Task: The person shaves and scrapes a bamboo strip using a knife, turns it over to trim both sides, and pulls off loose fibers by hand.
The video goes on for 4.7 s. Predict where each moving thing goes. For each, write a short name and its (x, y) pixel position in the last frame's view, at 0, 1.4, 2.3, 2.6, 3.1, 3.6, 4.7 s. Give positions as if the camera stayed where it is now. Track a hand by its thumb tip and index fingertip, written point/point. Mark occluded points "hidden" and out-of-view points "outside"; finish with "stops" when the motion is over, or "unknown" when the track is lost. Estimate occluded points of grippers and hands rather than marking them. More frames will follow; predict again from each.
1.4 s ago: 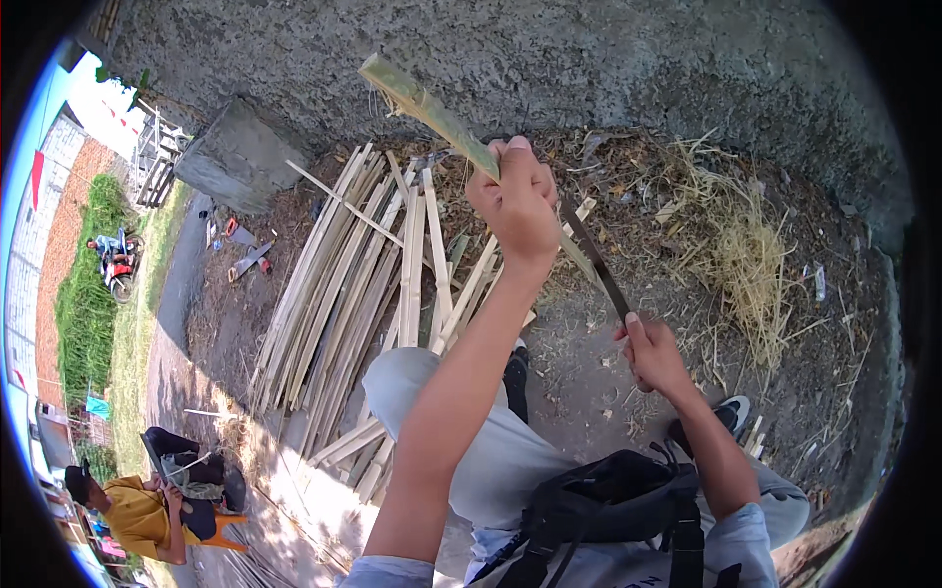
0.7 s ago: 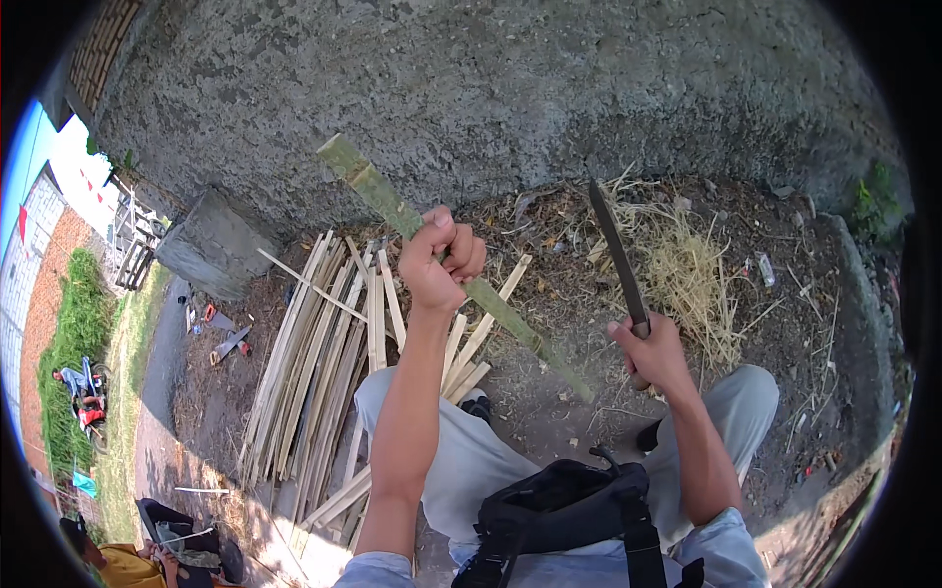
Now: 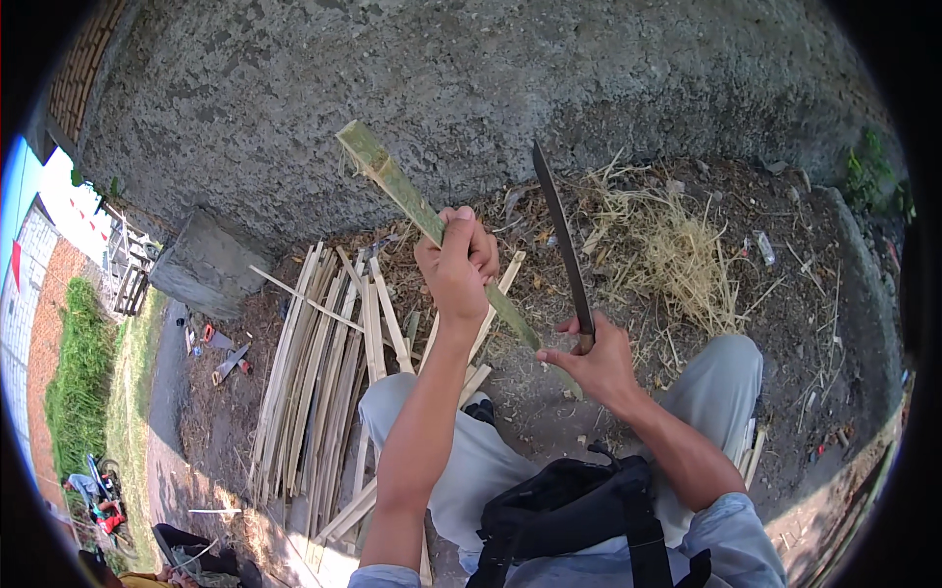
split bamboo strip with green back: (459, 257) (566, 239) (567, 220) (564, 223) (570, 216) (567, 217) (592, 246)
long knife with wooden handle: (570, 260) (614, 258) (611, 256) (605, 255) (607, 255) (604, 257) (620, 264)
left hand: (467, 206)/(462, 243) (570, 295)/(563, 267) (557, 261)/(551, 259) (546, 257)/(542, 256) (535, 251)/(532, 252) (522, 248)/(520, 250) (513, 237)/(503, 240)
right hand: (547, 355)/(579, 337) (580, 308)/(595, 304) (579, 305)/(594, 303) (577, 308)/(595, 306) (581, 306)/(601, 305) (580, 310)/(598, 310) (593, 298)/(611, 299)

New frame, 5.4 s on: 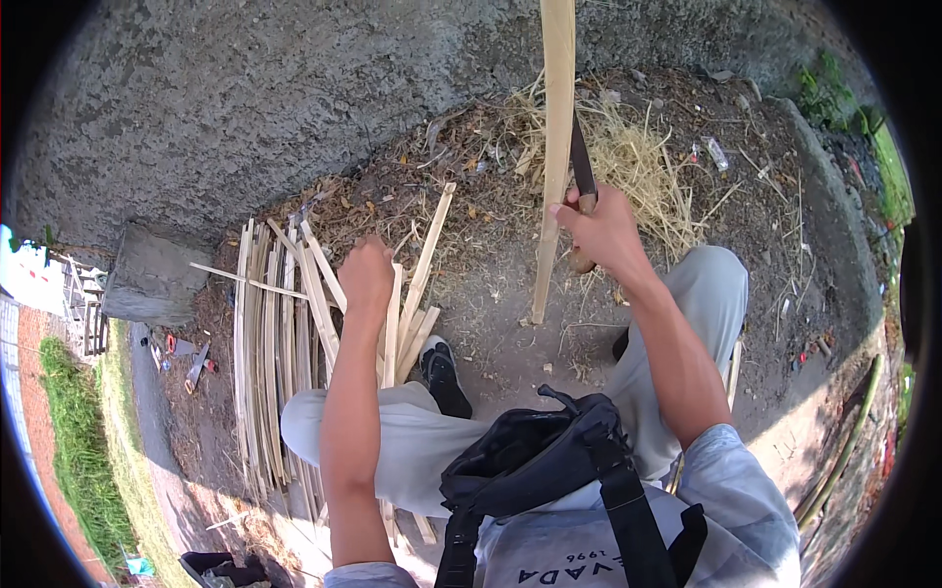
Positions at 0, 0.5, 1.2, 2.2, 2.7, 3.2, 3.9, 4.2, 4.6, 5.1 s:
split bamboo strip with green back: (558, 147) (684, 151) (578, 199) (438, 224) (340, 257) (331, 233) (370, 246) (365, 245) (368, 277) (361, 284)
long knife with wooden handle: (583, 173) (741, 160) (680, 190) (564, 230) (539, 327) (531, 262) (486, 290) (492, 291) (507, 300) (465, 302)
left hand: (383, 251)/(379, 248) (489, 264)/(470, 261) (522, 249)/(507, 227) (300, 213)/(328, 231) (223, 236)/(255, 271) (349, 198)/(365, 244) (365, 205)/(379, 251) (380, 204)/(392, 252) (349, 237)/(367, 280) (340, 245)/(356, 289)
right hand: (557, 205)/(574, 206) (693, 139)/(704, 157) (670, 156)/(671, 163) (535, 216)/(537, 222) (546, 354)/(551, 351) (551, 279)/(556, 303) (516, 316)/(524, 326) (517, 307)/(521, 324) (508, 316)/(516, 329) (508, 321)/(516, 335)

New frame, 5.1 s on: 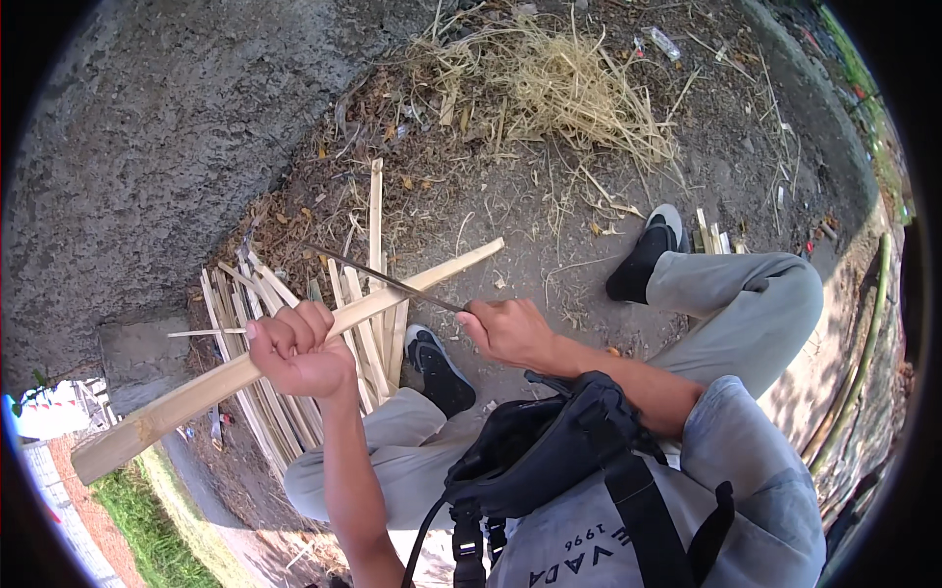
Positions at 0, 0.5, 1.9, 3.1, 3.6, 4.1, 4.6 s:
split bamboo strip with green back: (287, 348) (291, 334) (285, 323) (286, 326) (274, 318) (282, 330) (301, 340)
long knife with wooden handle: (424, 297) (501, 273) (496, 278) (529, 274) (520, 271) (445, 291) (502, 283)
left hand: (246, 319)/(286, 353) (246, 306)/(282, 338) (242, 288)/(277, 326) (246, 288)/(282, 325) (251, 274)/(289, 313) (265, 294)/(304, 299) (276, 299)/(319, 299)
right hand: (475, 305)/(491, 312) (510, 287)/(520, 297) (516, 300)/(527, 311) (529, 294)/(539, 307) (530, 281)/(540, 311) (470, 305)/(476, 313) (502, 293)/(510, 306)

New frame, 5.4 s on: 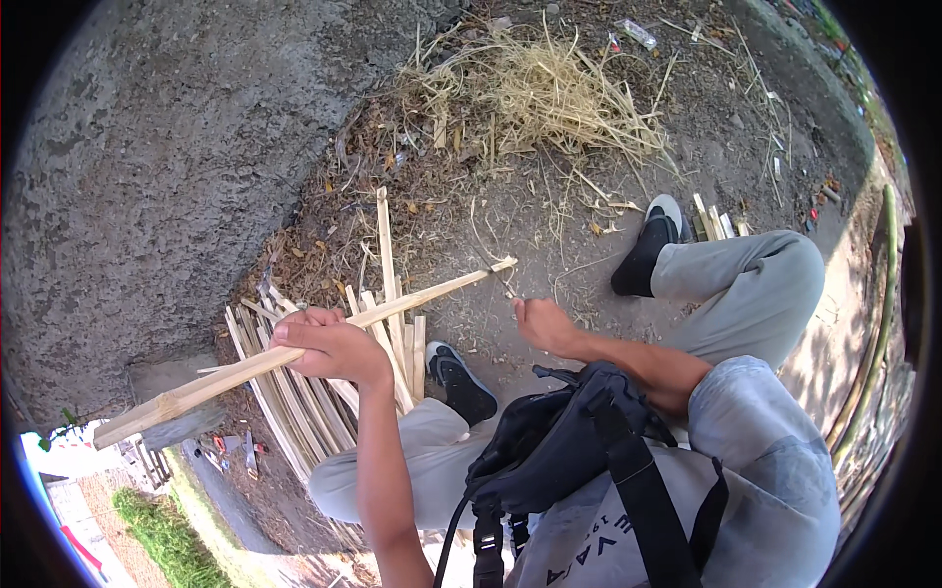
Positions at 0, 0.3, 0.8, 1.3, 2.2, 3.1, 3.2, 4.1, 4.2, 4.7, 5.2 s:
split bamboo strip with green back: (306, 341) (306, 342) (301, 345) (302, 348) (292, 367) (280, 380) (278, 378) (283, 358) (277, 356) (274, 356) (271, 333)
long knife with wooden handle: (506, 287) (533, 283) (532, 280) (506, 286) (503, 294) (527, 297) (528, 296) (527, 299) (516, 295) (518, 295) (497, 293)
left hand: (271, 321)/(303, 323) (272, 321)/(305, 324) (274, 319)/(307, 322) (265, 324)/(288, 345) (282, 318)/(296, 344) (277, 332)/(296, 355) (277, 329)/(296, 350) (283, 311)/(327, 331) (285, 307)/(327, 328) (286, 307)/(322, 330) (264, 292)/(308, 319)
right hand: (513, 303)/(525, 314) (526, 296)/(537, 310) (538, 294)/(551, 305) (527, 301)/(543, 313) (522, 306)/(537, 317) (529, 320)/(545, 316) (535, 315)/(552, 312) (539, 308)/(551, 321) (524, 303)/(535, 316) (526, 302)/(543, 321) (504, 299)/(518, 314)

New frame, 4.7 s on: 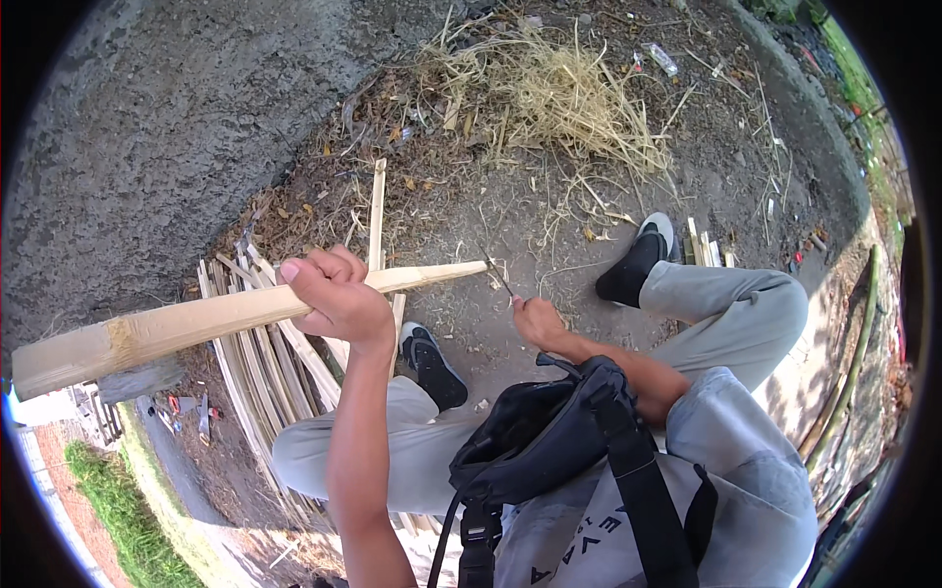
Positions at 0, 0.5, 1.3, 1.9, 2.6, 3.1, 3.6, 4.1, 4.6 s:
split bamboo strip with green back: (265, 306) (264, 281) (269, 288) (272, 289) (277, 297) (285, 304) (279, 308) (285, 322) (286, 316)
long knife with wooden handle: (506, 287) (491, 279) (516, 292) (488, 272) (505, 276) (512, 291) (501, 288) (497, 287) (487, 292)
left hand: (289, 253)/(320, 284) (264, 235)/(305, 272) (263, 242)/(303, 279) (255, 253)/(298, 281) (245, 262)/(285, 289) (246, 272)/(287, 297) (247, 272)/(290, 299) (254, 290)/(296, 317) (223, 308)/(270, 326)
right hand: (513, 294)/(526, 316) (498, 286)/(508, 304) (525, 306)/(539, 323) (501, 281)/(502, 307) (519, 272)/(511, 301) (517, 296)/(527, 312) (515, 296)/(527, 313) (511, 301)/(524, 318) (496, 304)/(507, 310)

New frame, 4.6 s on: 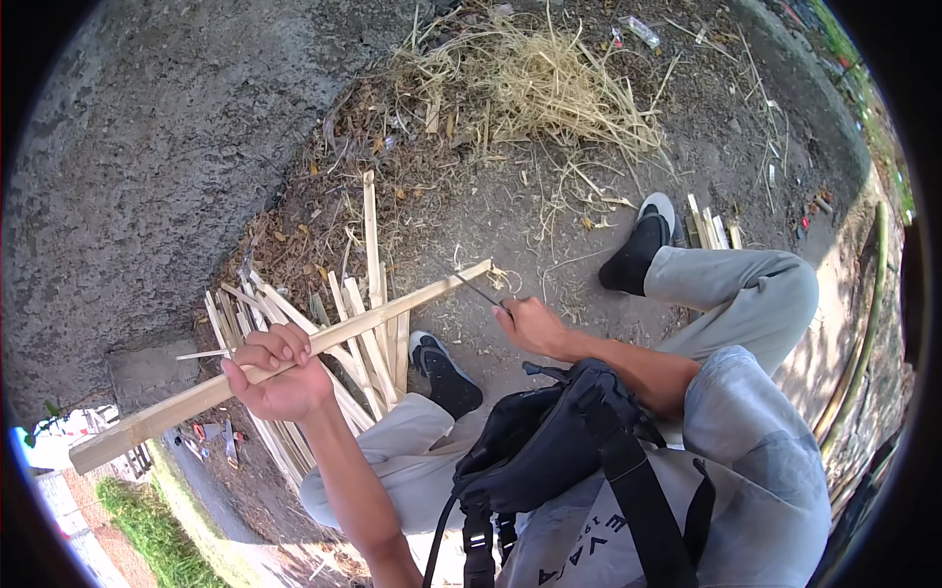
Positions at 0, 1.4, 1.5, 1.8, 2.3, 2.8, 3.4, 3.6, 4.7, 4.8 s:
split bamboo strip with green back: (283, 354) (281, 357) (277, 356) (277, 366) (276, 359) (283, 363) (290, 369) (291, 372) (277, 345) (276, 350)
long knife with wooden handle: (487, 297) (442, 308) (437, 306) (435, 308) (495, 284) (487, 281) (424, 306) (463, 285) (506, 280) (507, 279)
left hand: (222, 355)/(269, 366) (234, 355)/(289, 340) (228, 358)/(294, 343) (243, 341)/(304, 364) (267, 312)/(292, 355) (303, 320)/(312, 363) (304, 331)/(313, 375) (316, 329)/(322, 370) (272, 307)/(289, 348) (275, 309)/(291, 349)
right hand: (497, 308)/(509, 312) (467, 315)/(480, 330) (462, 312)/(477, 328) (459, 312)/(470, 322) (500, 290)/(515, 304) (495, 289)/(507, 302) (438, 315)/(457, 324) (472, 292)/(490, 307) (516, 293)/(527, 309) (521, 290)/(533, 306)

